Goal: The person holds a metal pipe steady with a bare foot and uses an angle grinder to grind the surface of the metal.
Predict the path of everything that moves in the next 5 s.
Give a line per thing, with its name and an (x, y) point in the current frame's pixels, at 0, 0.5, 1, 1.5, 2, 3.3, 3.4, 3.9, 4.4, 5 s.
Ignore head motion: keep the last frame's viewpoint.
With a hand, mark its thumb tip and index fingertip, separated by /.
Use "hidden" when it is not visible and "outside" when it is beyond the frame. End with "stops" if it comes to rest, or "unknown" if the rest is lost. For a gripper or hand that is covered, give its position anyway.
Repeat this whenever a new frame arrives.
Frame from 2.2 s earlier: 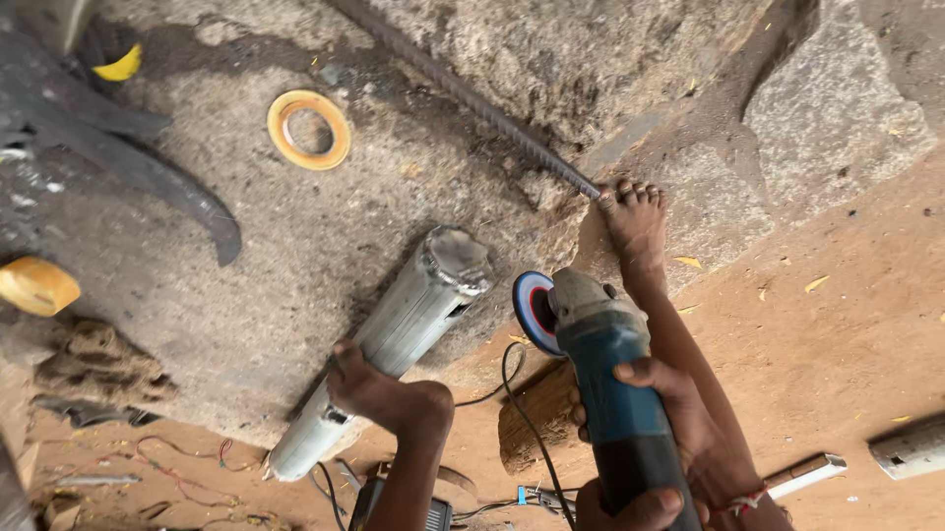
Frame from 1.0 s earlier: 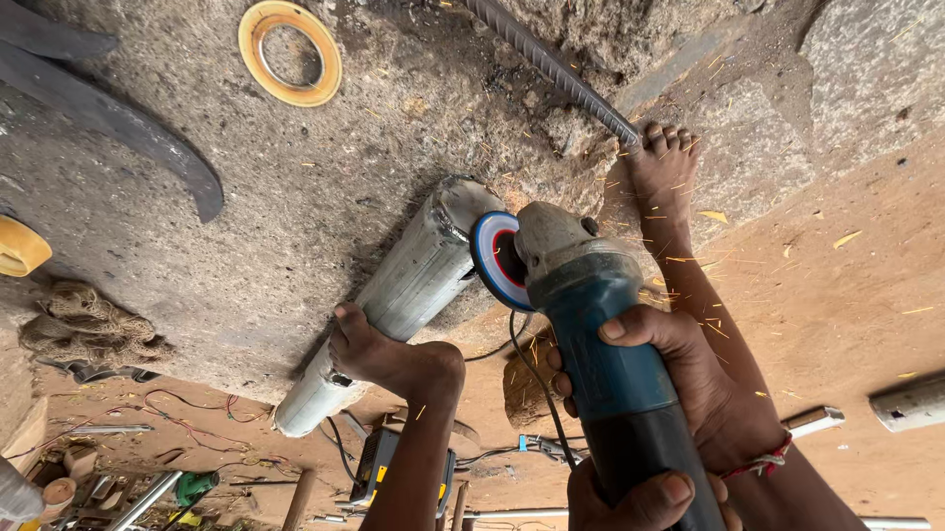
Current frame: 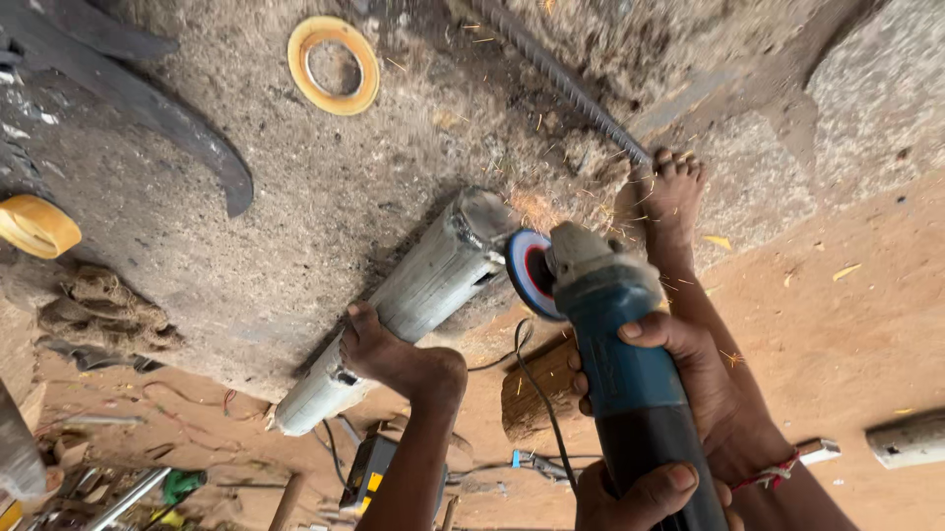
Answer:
blue and black angle grinder: (620, 361) (665, 333) (634, 312) (612, 304) (616, 311) (612, 307) (610, 307) (610, 304) (663, 296) (620, 318)
left hand: (358, 306)/(377, 310) (376, 294)/(365, 301) (365, 304)/(377, 305) (371, 295)/(363, 301) (338, 287)/(370, 299) (377, 285)/(364, 292) (366, 284)/(370, 296) (358, 281)/(369, 291) (381, 279)/(358, 282) (395, 291)/(367, 290)
right hand: (629, 326)/(576, 325) (632, 346)/(655, 300) (607, 360)/(651, 298) (583, 361)/(639, 288) (584, 368)/(643, 295) (583, 357)/(640, 275) (580, 358)/(640, 284) (588, 360)/(653, 219) (637, 358)/(691, 301) (604, 366)/(655, 294)

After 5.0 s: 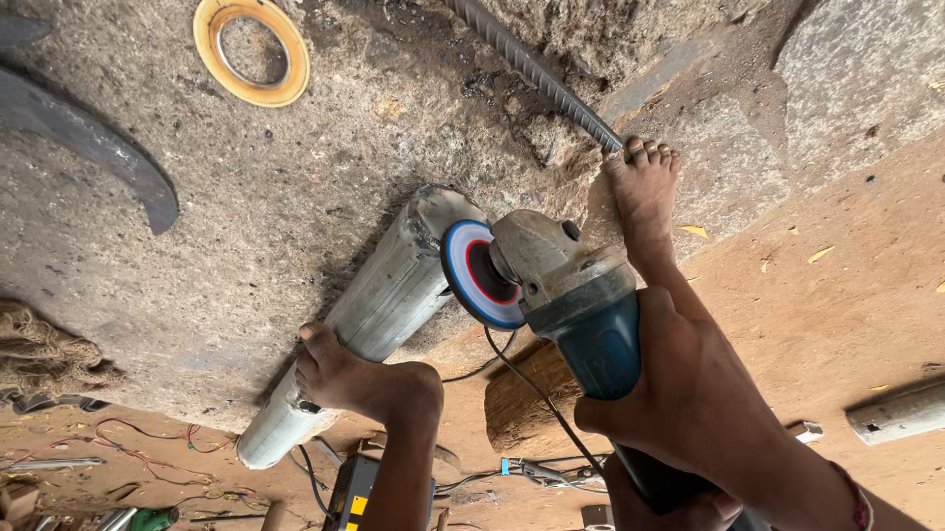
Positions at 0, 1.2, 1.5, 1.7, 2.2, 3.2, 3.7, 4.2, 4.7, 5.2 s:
blue and black angle grinder: (602, 351) (602, 360) (603, 369) (587, 375) (582, 396) (615, 379) (597, 352) (594, 344) (583, 332) (570, 330)
left hand: (367, 331)/(336, 332) (312, 329)/(330, 331) (310, 328)/(338, 332) (301, 332)/(320, 328) (310, 340)/(312, 338) (360, 338)/(314, 331) (333, 327)/(315, 335) (358, 352)/(315, 343) (349, 315)/(311, 328) (327, 325)/(289, 331)
right hand: (590, 408)/(636, 327) (574, 410)/(634, 346) (627, 224)/(645, 202) (622, 154)/(618, 143) (606, 166)/(594, 152) (609, 156)/(615, 153) (618, 155)/(626, 142) (617, 159)/(619, 151) (611, 134)/(621, 127) (555, 352)/(534, 306)

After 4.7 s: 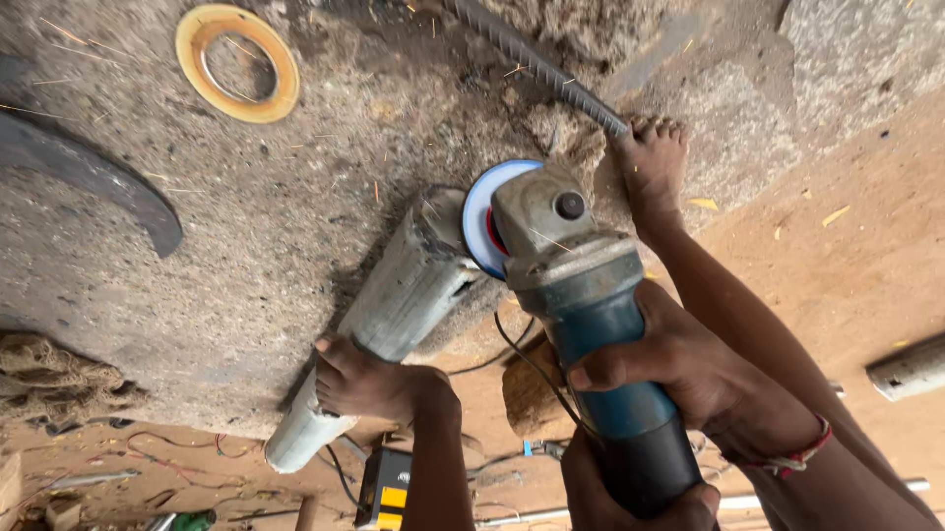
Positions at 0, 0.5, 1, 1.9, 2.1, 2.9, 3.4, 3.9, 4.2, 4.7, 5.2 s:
blue and black angle grinder: (598, 339) (586, 339) (592, 337) (602, 352) (608, 356) (616, 354) (598, 346) (612, 345) (610, 336) (606, 325) (585, 325)
left hand: (372, 335)/(337, 348) (352, 345)/(317, 353) (359, 332)/(325, 342) (370, 355)/(342, 357) (408, 345)/(371, 340) (362, 354)/(340, 352) (364, 352)/(341, 355) (362, 335)/(329, 337) (363, 334)/(326, 335) (405, 319)/(360, 305) outside/(715, 459)
right hand: (613, 147)/(622, 139) (574, 360)/(550, 318) (572, 363)/(549, 322) (581, 377)/(559, 331) (597, 370)/(568, 334) (599, 372)/(571, 326) (587, 367)/(565, 332) (587, 359)/(565, 312) (584, 352)/(564, 307) (582, 342)/(562, 303) (576, 342)/(558, 306)

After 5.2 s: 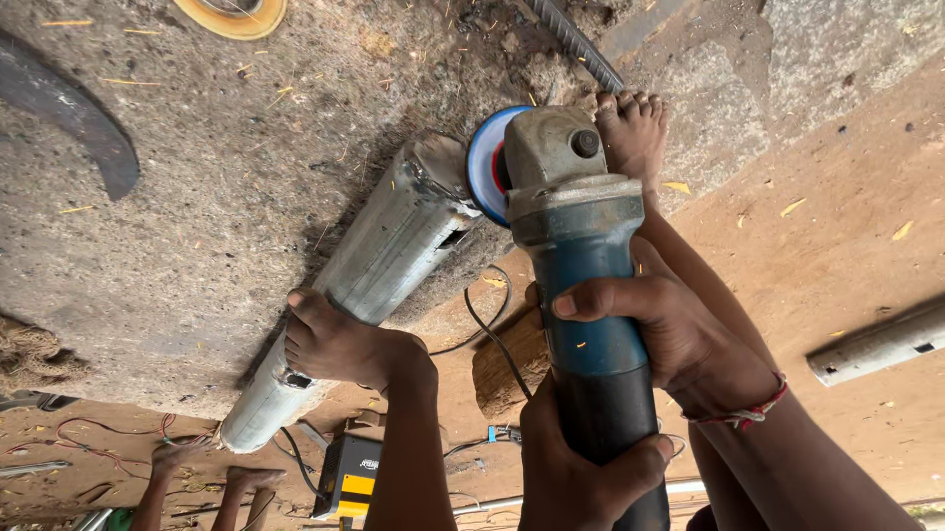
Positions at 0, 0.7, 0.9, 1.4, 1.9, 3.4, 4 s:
blue and black angle grinder: (586, 288) (591, 293) (604, 294) (609, 288) (589, 280) (659, 339) (683, 303)
left hand: (691, 496)/(709, 420) (662, 452)/(622, 370) (438, 331)/(427, 313) (322, 305)/(337, 309) (329, 305)/(340, 312) (354, 296)/(342, 296) (700, 444)/(634, 356)
right hand: (576, 304)/(555, 272) (582, 305)/(554, 258) (586, 303)/(561, 252) (585, 294)/(562, 244) (564, 287)/(547, 250) (657, 372)/(611, 312) (695, 340)/(644, 271)

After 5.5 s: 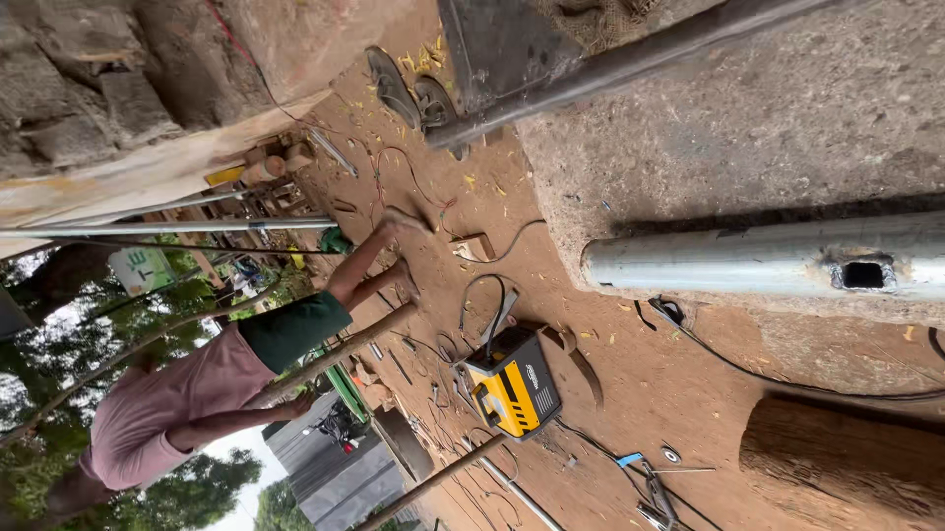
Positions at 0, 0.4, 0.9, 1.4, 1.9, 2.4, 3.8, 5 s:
galvanized metal pipe with welded end cap: (923, 260) (923, 260) (860, 361) (816, 345) (769, 328) (829, 339) outside outside
left hand: (383, 247)/(392, 211) (470, 216)/(456, 161) (823, 379)/(849, 310) (859, 400)/(851, 334) (868, 347)/(833, 296) (831, 266)/(781, 259) outside/(918, 291) outside/(899, 284)
right hand: (873, 256)/(852, 286) (861, 307)/(852, 319) outside outside outside outside outside outside

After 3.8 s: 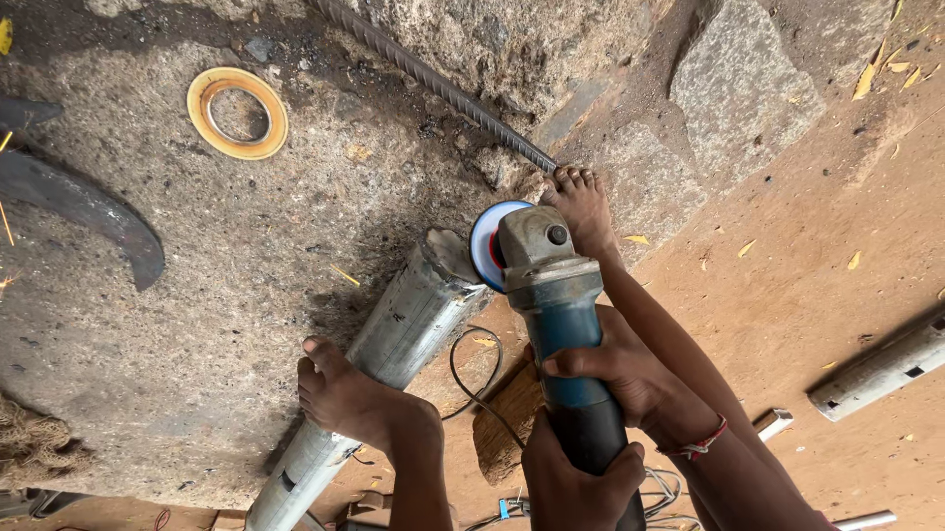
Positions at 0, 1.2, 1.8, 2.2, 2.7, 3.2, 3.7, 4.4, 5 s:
blue and black angle grinder: (564, 342) (555, 329) (559, 342) (569, 327) (578, 335) (569, 330) (574, 319) (608, 335) (611, 336)
left hand: (308, 346)/(334, 345) (323, 342)/(334, 343) (322, 333)/(332, 346) (337, 338)/(343, 346) (339, 330)/(335, 330) (333, 322)/(337, 324) (348, 321)/(356, 322) (335, 317)/(352, 328) (330, 312)/(353, 322)
right hand: (552, 367)/(535, 334) (545, 353)/(534, 332) (547, 358)/(537, 335) (553, 343)/(545, 336) (560, 347)/(552, 307) (551, 337)/(545, 290) (551, 332)/(539, 291) (600, 345)/(569, 319) (610, 321)/(572, 323)

